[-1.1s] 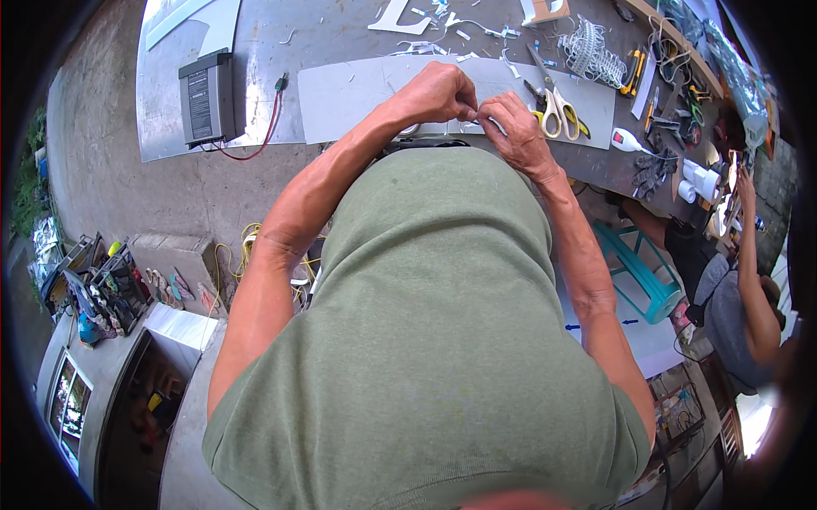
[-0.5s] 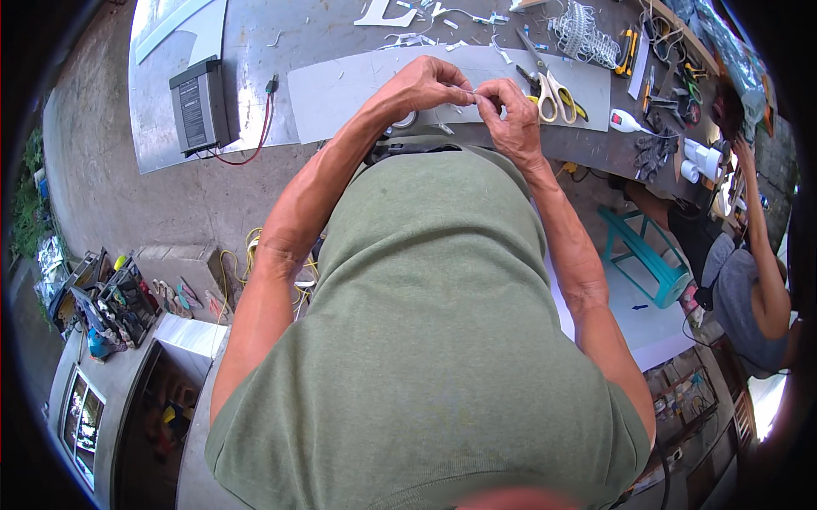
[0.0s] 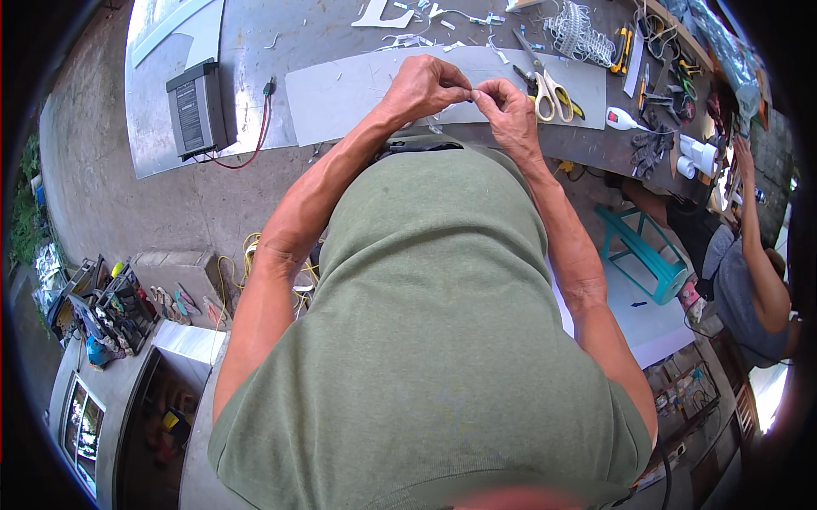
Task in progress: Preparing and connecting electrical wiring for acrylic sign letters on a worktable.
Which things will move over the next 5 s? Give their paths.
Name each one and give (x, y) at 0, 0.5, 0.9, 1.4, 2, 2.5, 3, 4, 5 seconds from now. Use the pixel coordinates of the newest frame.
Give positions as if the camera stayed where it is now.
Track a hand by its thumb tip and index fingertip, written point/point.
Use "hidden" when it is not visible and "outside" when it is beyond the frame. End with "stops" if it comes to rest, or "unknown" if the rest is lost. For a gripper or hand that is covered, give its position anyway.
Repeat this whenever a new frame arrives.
thin white electrical wire: (471, 91) (473, 94) (474, 96) (484, 87) (486, 93) (478, 105) (479, 101) (479, 107) (473, 108)
left hand: (467, 95)/(466, 87) (468, 91)/(465, 88) (470, 94)/(466, 94) (482, 94)/(482, 78) (483, 99)/(481, 90) (471, 103)/(476, 96) (474, 105)/(474, 102) (469, 106)/(473, 97) (467, 110)/(467, 103)
right hand: (475, 93)/(475, 93) (480, 94)/(479, 92) (479, 96)/(481, 93) (488, 92)/(494, 90) (489, 93)/(492, 92) (483, 99)/(479, 104) (491, 108)/(489, 91) (483, 107)/(483, 107) (484, 115)/(482, 104)

